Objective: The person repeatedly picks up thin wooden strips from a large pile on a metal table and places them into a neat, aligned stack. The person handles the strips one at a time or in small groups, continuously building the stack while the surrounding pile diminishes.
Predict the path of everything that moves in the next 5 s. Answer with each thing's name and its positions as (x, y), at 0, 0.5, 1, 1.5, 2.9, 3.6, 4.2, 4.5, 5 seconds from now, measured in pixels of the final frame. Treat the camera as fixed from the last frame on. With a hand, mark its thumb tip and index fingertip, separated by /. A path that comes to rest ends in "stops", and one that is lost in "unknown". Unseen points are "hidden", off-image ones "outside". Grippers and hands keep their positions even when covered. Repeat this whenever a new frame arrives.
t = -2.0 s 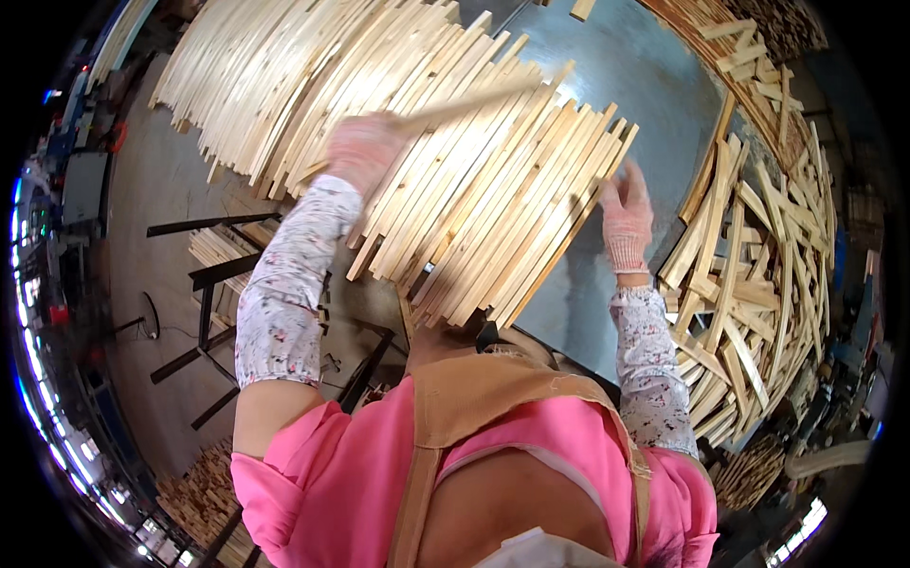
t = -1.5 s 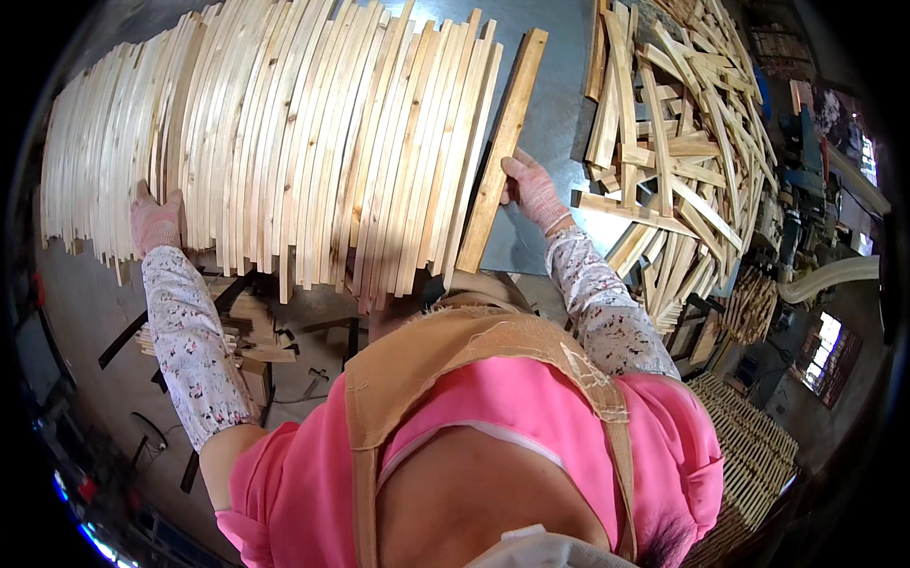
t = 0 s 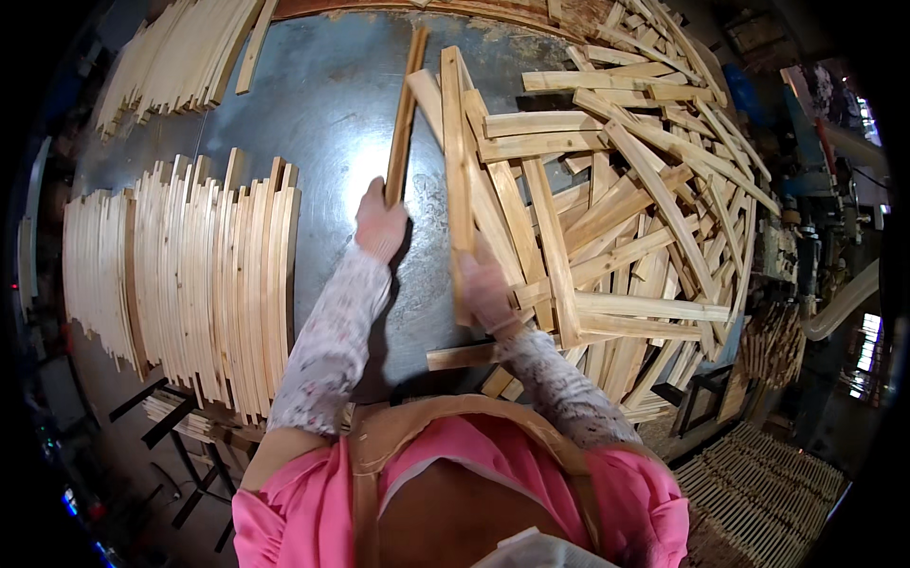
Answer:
brown wooden strip: (405, 125) (384, 209) (298, 207) hidden hidden hidden hidden hidden hidden
tan wooden strip: (458, 185) (394, 218) (309, 194) (356, 76) (265, 5) hidden hidden hidden hidden
pale flat wooden strip: (471, 177) (471, 177) (471, 177) (471, 177) (471, 177) (471, 177) (471, 177) (471, 177) (343, 149)
slightly curved pale wooden strip: (547, 124) (547, 124) (547, 124) (547, 124) (547, 124) (335, 243) (287, 348) (286, 348) hidden
wide golden wooden strip: (505, 192) (505, 192) (499, 169) (483, 208) (530, 191) (487, 220) (286, 216) (312, 236) (264, 227)
left hand: (400, 208)/(394, 189) (396, 304)/(372, 279) (342, 289)/(314, 271) (344, 145)/(323, 121) (213, 85)/(205, 70) (354, 334)/(336, 318) (282, 306)/(262, 273) (277, 312)/(254, 281) (226, 320)/(213, 308)
right hand: (454, 267)/(451, 256) (391, 294)/(389, 283) (499, 224)/(516, 187) (486, 251)/(504, 212) (511, 239)/(515, 229) (491, 221)/(484, 200) (325, 273)/(321, 233) (263, 248)/(271, 242) (328, 118)/(353, 93)

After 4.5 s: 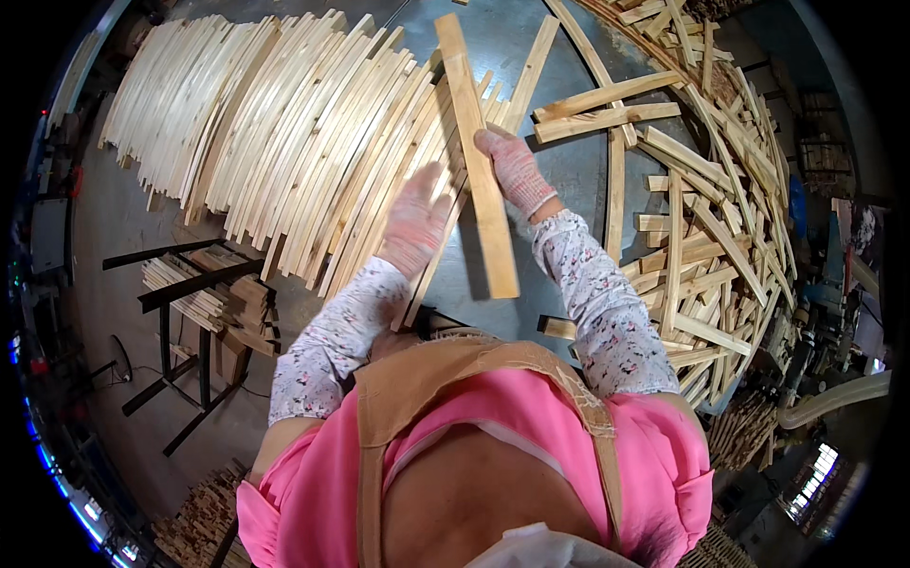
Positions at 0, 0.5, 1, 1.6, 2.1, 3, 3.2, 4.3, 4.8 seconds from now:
pale flat wooden strip: (529, 78) (529, 98) (564, 153) hidden hidden hidden hidden hidden hidden
wide golden wooden strip: (476, 156) (422, 123) (403, 144) (456, 32) outside stops
tan wooden strip: (609, 95) (609, 95) (609, 95) (609, 67) (560, 97) (502, 140) hidden hidden hidden
long curved wooden strip: (593, 64) (593, 64) (593, 64) (593, 64) (593, 64) (524, 156) (506, 155) (520, 141) (520, 141)
grained wooden strip: hidden hidden hidden hidden (618, 138) (618, 138) (618, 157) (485, 185) (516, 168)
curved pale wooden strip: hidden hidden hidden (678, 115) (678, 115) (678, 115) (678, 115) (675, 116) (670, 156)
left hand: (451, 202)/(433, 164) (374, 187)/(349, 172) (381, 140)/(425, 147) (460, 89)/(440, 91) (565, 105)/(559, 112) (513, 182)/(502, 170) (488, 209)/(488, 170) (455, 278)/(452, 236) (535, 245)/(531, 213)
right hand: (478, 137)/(469, 138) (544, 71)/(564, 64) (555, 130)/(559, 132) (585, 139)/(611, 118) (579, 118)/(586, 100) (576, 197)/(604, 183) (600, 204)/(627, 194) (672, 117)/(673, 103) (656, 145)/(659, 139)

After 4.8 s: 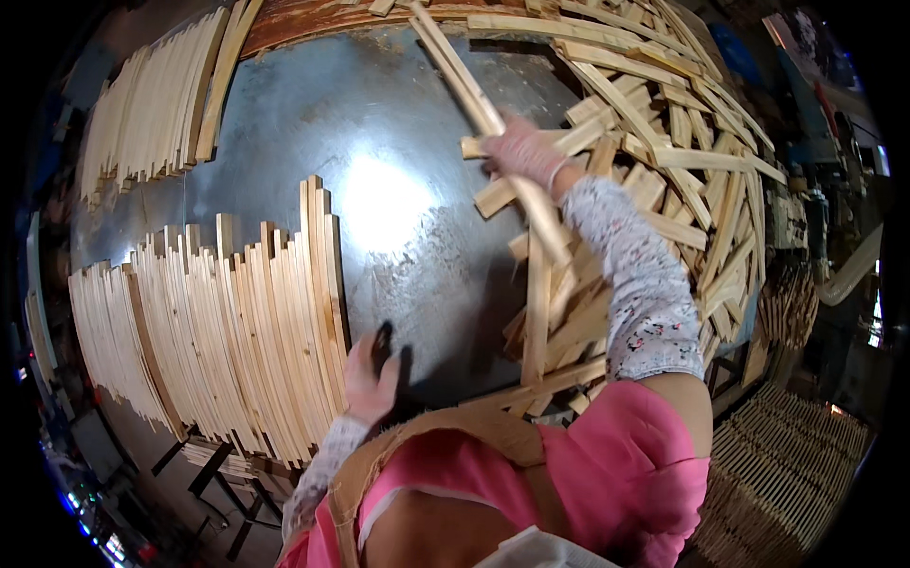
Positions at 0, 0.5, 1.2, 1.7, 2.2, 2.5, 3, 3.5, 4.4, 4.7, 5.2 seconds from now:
curved pale wooden strip: (505, 149) (391, 262) (360, 305) (367, 335) hidden hidden hidden hidden hidden hidden hidden
pale wooden strip: hidden hidden (629, 204) (542, 250) (404, 311) (363, 330) hidden hidden hidden hidden hidden
thin pale wooden strip: hidden hidden (585, 202) (585, 202) (507, 259) (377, 307) (379, 329) hidden hidden hidden hidden
light tan wooden strip: hidden (525, 372) (525, 372) (525, 372) (525, 372) (525, 372) (420, 389) (392, 332) (398, 310) stops
dark brown wooden strip: hidden hidden hidden hidden (575, 251) (575, 251) (575, 251) (513, 341) outside outside outside
long pale wooden strip: hidden hidden hidden hidden hidden hidden hidden hidden (411, 46) (356, 57) (380, 93)
left hand: (394, 360)/(376, 328) (405, 361)/(372, 344) (384, 389)/(340, 366) (441, 353)/(423, 316) (417, 389)/(396, 374) (408, 406)/(383, 380) (447, 383)/(448, 360) (410, 380)/(388, 350) (341, 421)/(312, 415) (340, 421)/(305, 420) (341, 423)/(306, 420)
right hand: (480, 147)/(492, 126) (544, 155)/(531, 127) (408, 282)/(404, 257) (540, 240)/(550, 213) (506, 261)/(509, 243) (385, 350)/(396, 329) (483, 292)/(512, 269) (521, 320)/(509, 308) (540, 29)/(532, 45) (451, 42)/(470, 11) (448, 140)/(461, 111)

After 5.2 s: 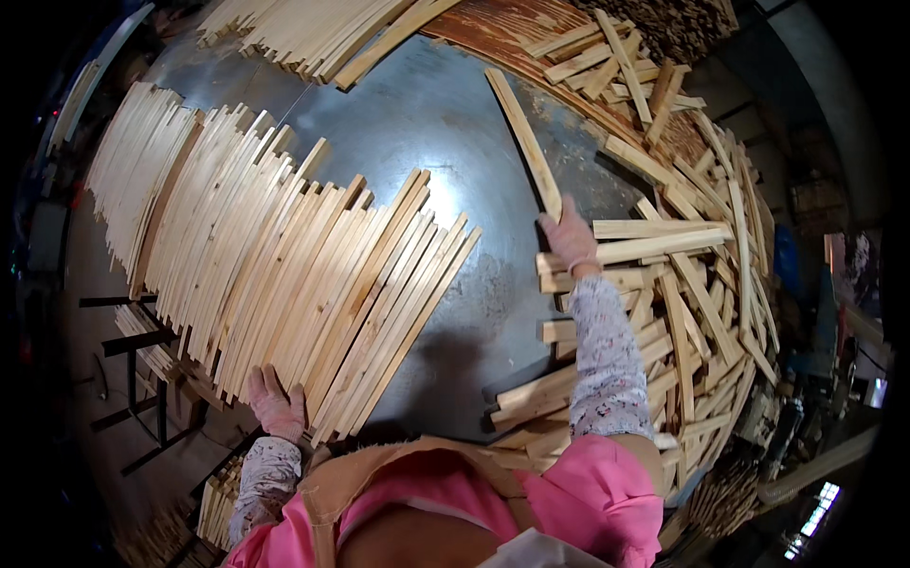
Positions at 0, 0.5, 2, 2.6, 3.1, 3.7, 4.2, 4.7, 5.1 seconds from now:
long pale wooden strip: (526, 145) (337, 265) hidden hidden hidden hidden hidden hidden hidden
batch of aligned wooden strips: (277, 284) (277, 284) (291, 301) (313, 301) (293, 295) (296, 303) (299, 288) (302, 286) (354, 284)
bunch of curved wooden strips: hidden (384, 320) (365, 337) (394, 314) (382, 321) (375, 288) stops
small bundle of pale wooden strips: hidden hidden hidden hidden hidden (278, 248) (219, 186) (172, 216) (149, 216)
left hand: (295, 389)/(264, 366) (290, 374)/(270, 351) (214, 352)/(207, 335) (235, 268)/(229, 250) (242, 256)/(233, 236) (284, 190)/(291, 179) (205, 170)/(200, 162) (171, 221)/(157, 189) (139, 242)/(127, 218)
right hand: (544, 215)/(565, 199) (365, 343)/(376, 316) (433, 330)/(454, 318) (461, 255)/(497, 236) (366, 187)/(396, 157) (341, 252)/(366, 235) (346, 254)/(370, 234) (354, 254)/(373, 237) (391, 252)/(395, 236)

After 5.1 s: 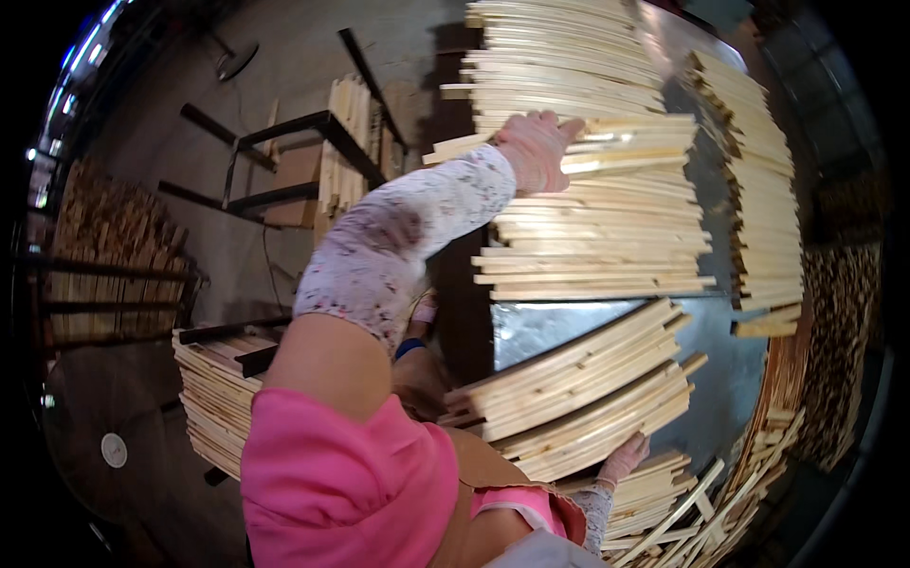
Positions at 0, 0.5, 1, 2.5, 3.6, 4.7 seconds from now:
batch of aligned wooden strips: (576, 398) (625, 410) hidden (701, 469) (590, 397) (623, 421)
small bundle of pale wooden strips: (562, 146) (286, 126) (341, 125) (337, 131) stops
left hand: (556, 176)/(564, 125) (295, 152)/(270, 140) (326, 136)/(311, 121) (727, 384)/(725, 387) (556, 350)/(563, 328) (771, 402)/(765, 393)
right hand: (630, 436)/(640, 429) (651, 440)/(655, 448) (639, 441)/(635, 439) (688, 492)/(707, 487) (680, 374)/(690, 371) (704, 388)/(721, 384)

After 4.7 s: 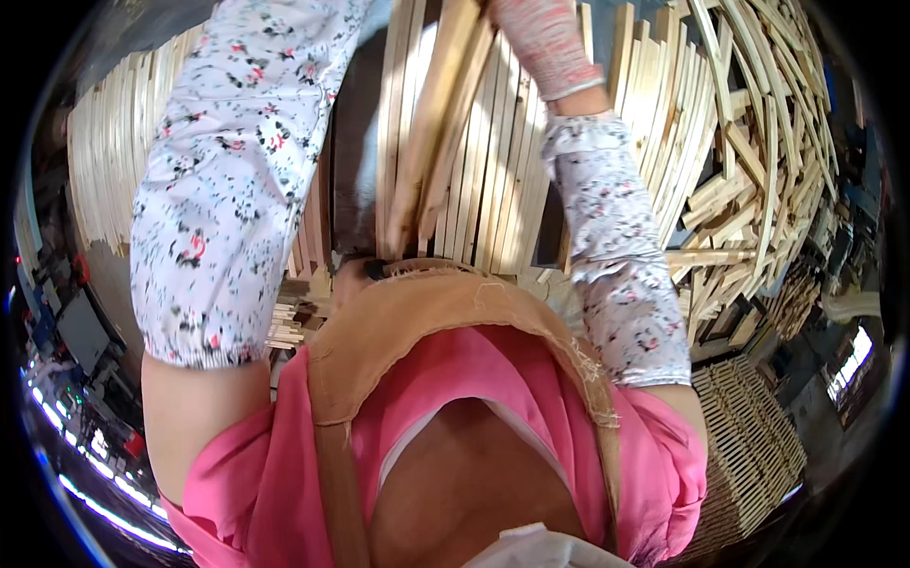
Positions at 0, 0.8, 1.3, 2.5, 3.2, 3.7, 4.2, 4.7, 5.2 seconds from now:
batch of aligned wooden strips: (469, 149) (477, 122) (468, 120) (158, 142) (281, 140) (272, 135) (247, 132) (219, 151) (292, 141)
left hand: outside (409, 139)/(370, 118) (434, 149)/(403, 100) (82, 186)/(75, 188) (252, 275)/(255, 259) (275, 230)/(261, 213) (237, 124)/(227, 98) (141, 98)/(162, 50) (272, 113)/(248, 95)
right hand: outside (564, 132)/(598, 121) (534, 141)/(540, 127) (102, 201)/(107, 163) (341, 122)/(388, 97) (335, 99)/(385, 69) (304, 76)/(345, 27) (373, 69)/(399, 18) (402, 116)/(392, 85)

